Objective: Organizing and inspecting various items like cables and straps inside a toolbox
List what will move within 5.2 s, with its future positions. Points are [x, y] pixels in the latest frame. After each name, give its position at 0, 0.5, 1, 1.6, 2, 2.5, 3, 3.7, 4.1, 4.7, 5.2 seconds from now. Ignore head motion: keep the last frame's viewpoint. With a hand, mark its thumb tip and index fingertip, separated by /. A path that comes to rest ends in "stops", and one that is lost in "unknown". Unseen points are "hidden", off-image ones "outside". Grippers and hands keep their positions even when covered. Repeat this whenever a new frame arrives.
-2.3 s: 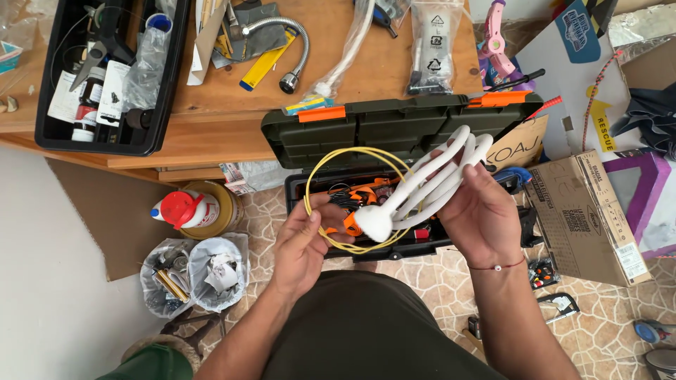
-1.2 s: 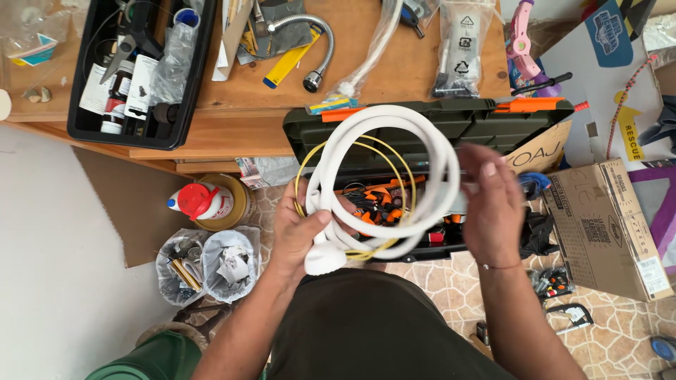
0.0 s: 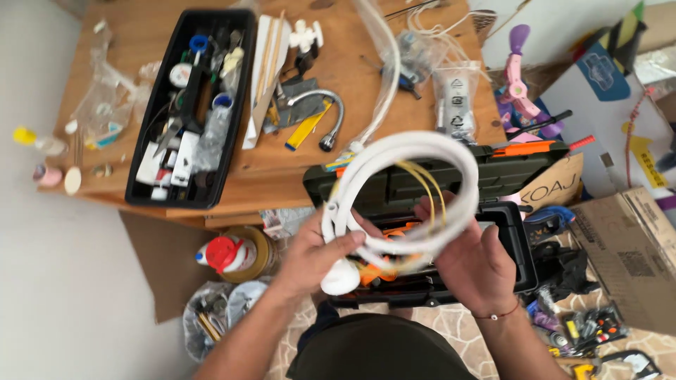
coiled white hose: [401, 203] outside [385, 30] hidden hidden hidden hidden hidden hidden hidden hidden
yellow wire loop: [393, 213] outside [381, 35] hidden hidden hidden hidden hidden hidden hidden hidden
bundle of coiled black cables: [374, 247] [374, 247] [374, 247] [374, 247] [374, 247] [374, 247] [347, 251] [366, 248] [380, 237] [402, 228] [422, 227]
orange strap: [375, 269] [375, 269] [375, 269] [375, 269] [375, 269] [375, 269] [375, 269] [375, 269] [387, 275] [392, 259] [371, 255]
left hand: [363, 234]/[366, 224] [382, 41]/[384, 18] [401, 70]/[390, 54] [423, 216]/[436, 190] [386, 282]/[385, 261] [353, 306]/[350, 290] [329, 321]/[327, 307] [342, 310]/[340, 296] [373, 279]/[354, 259] [407, 284]/[388, 261] [356, 268]/[354, 246]
right hand: [491, 229]/[445, 200] [482, 302]/[464, 280] unknown

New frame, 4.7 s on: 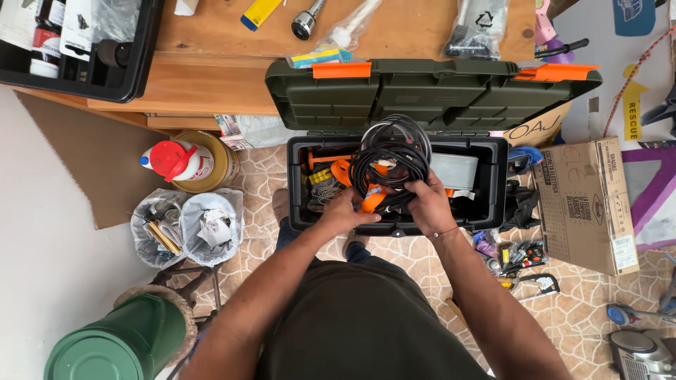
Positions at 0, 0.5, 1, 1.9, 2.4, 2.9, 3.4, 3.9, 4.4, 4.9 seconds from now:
bundle of coiled black cables: [392, 164] [410, 161] [400, 175] [431, 179] [443, 187] [450, 195] [439, 197] [393, 187] [326, 134] [280, 177]
black cable with adapter: hidden hidden hidden hidden hidden hidden hidden hidden [392, 183] [359, 183]
orange strap: [364, 190] [344, 186] [348, 171] stops
left hand: [378, 219]/[360, 191] [325, 198]/[324, 172] [393, 198]/[363, 155] [422, 231]/[412, 170] [403, 181]/[413, 157] [413, 204]/[417, 175] [410, 210]/[395, 159] [389, 195]/[367, 162] [297, 144]/[291, 146] [253, 187]/[250, 188]
right hand: [403, 184]/[407, 168] [419, 179]/[422, 171] [421, 190]/[417, 179] [417, 175]/[412, 174] [421, 174]/[414, 169] [419, 176]/[410, 166] [407, 170]/[410, 164] [400, 180]/[407, 170] [418, 158]/[411, 153] [357, 189]/[369, 184]

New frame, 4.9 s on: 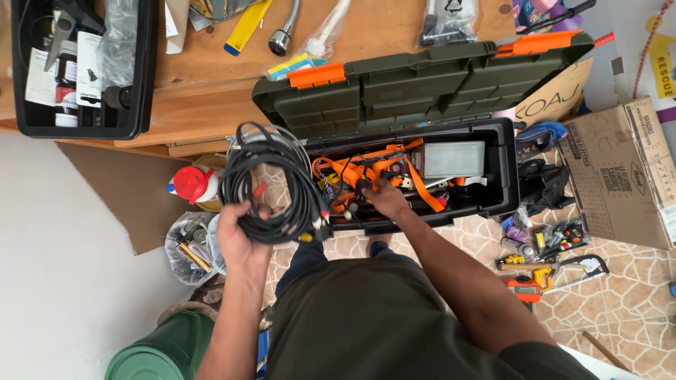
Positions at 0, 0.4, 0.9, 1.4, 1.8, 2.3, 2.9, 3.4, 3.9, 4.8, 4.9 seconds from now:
bundle of coiled black cables: [270, 188] [274, 213] [317, 200] [359, 175] [331, 173] [299, 162] [301, 156] [339, 136] [437, 70] [331, 198] [312, 199]
black cable with adapter: [363, 185] [359, 184] [398, 193] [378, 178] [349, 173] [303, 146] [291, 160] [323, 154] [413, 94] [313, 205] [291, 206]
left hand: [249, 201]/[248, 201] [251, 229]/[247, 225] [285, 216]/[284, 205] [322, 181]/[305, 149] [311, 193]/[287, 170] [277, 182]/[232, 155] [276, 180]/[234, 151] [310, 161]/[281, 106] [236, 198]/[194, 172] [251, 177]/[268, 144] [212, 181]/[236, 130]
right hand: [362, 190]/[375, 184] [354, 187]/[377, 177] [390, 202]/[383, 168] [369, 195]/[358, 173] [354, 170]/[341, 158] [384, 149]/[376, 113] [385, 143]/[363, 117] [336, 157]/[336, 133] [432, 95]/[423, 70] [334, 207]/[325, 193] [316, 208]/[307, 191]

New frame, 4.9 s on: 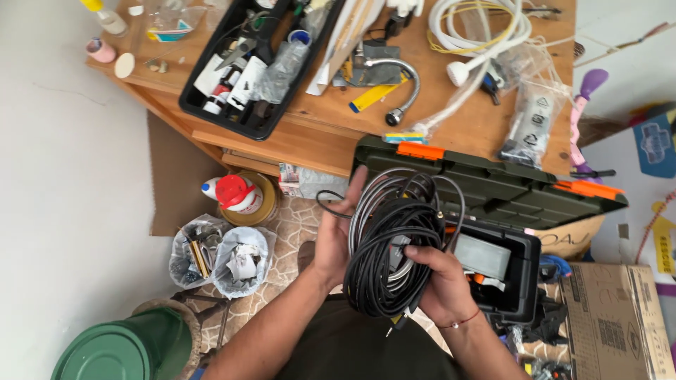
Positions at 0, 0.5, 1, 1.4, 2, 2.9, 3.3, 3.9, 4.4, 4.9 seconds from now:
bundle of coiled black cables: [395, 245] [327, 181] outside outside outside outside outside hidden hidden hidden
black cable with adapter: [401, 243] [325, 174] hidden hidden hidden hidden hidden hidden hidden hidden
left hand: [349, 202]/[370, 172] [265, 151]/[276, 131] outside outside outside [352, 218]/[365, 207] [419, 292]/[422, 280] [406, 319]/[414, 302] [375, 334]/[383, 316] [376, 326]/[382, 306]
right hand: [407, 253]/[398, 237] [328, 178]/[327, 164] outside outside outside [360, 221]/[348, 224] [411, 277]/[398, 277] [415, 332]/[406, 321] [425, 360]/[423, 349] [433, 332]/[432, 322]

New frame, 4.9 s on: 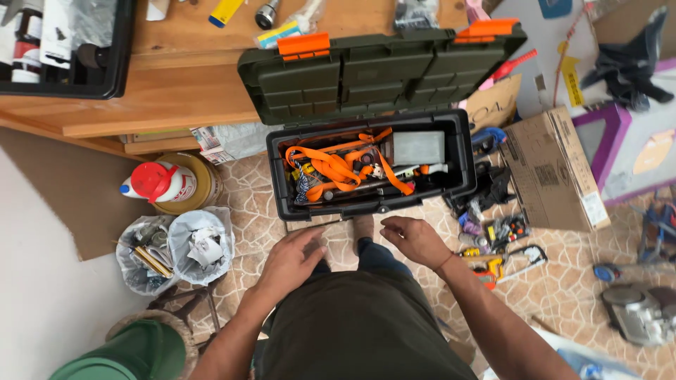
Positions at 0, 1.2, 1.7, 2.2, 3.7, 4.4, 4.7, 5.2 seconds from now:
orange strap: [336, 171] [333, 162] [340, 157] [377, 170] [347, 159] [338, 182] [321, 180] [305, 176]
left hand: [324, 248]/[326, 228] [319, 233]/[316, 222] [324, 219]/[322, 208] [376, 174]/[361, 147] [287, 163]/[274, 146] [355, 166]/[348, 120] [308, 151]/[304, 123] [288, 159]/[289, 138]
right hand: [384, 232]/[381, 224] [319, 177]/[333, 153] [332, 157]/[338, 149] [383, 149]/[361, 159] [417, 145]/[409, 136] [358, 156]/[339, 156] [348, 166]/[344, 191] [344, 179]/[343, 215]

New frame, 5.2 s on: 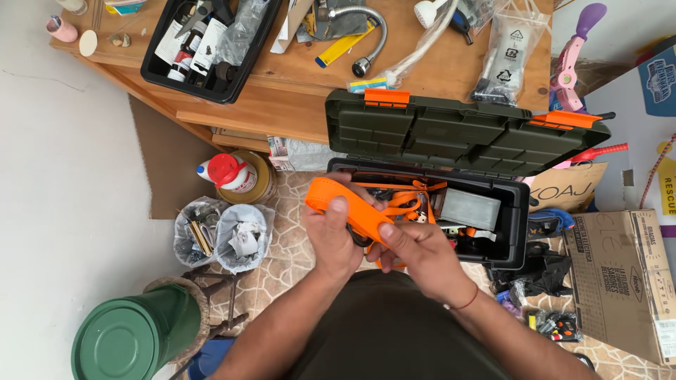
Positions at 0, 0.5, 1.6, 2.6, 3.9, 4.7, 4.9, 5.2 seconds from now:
orange strap: [351, 211] [347, 226] [376, 193] [374, 182] [371, 173] [405, 181] [399, 180] [375, 171]
left hand: [342, 197]/[347, 179] [309, 178]/[321, 182] [366, 172]/[371, 163] [328, 143]/[344, 140] [338, 155]/[365, 139] [419, 195]/[411, 163] [411, 176]/[407, 151] [370, 158]/[363, 139]
right hand: [383, 225]/[374, 256] [367, 245]/[371, 285] [397, 205]/[405, 242] [400, 224]/[414, 205] [410, 214]/[422, 190] [435, 190]/[434, 173] [411, 204]/[424, 180] [411, 211]/[420, 181]

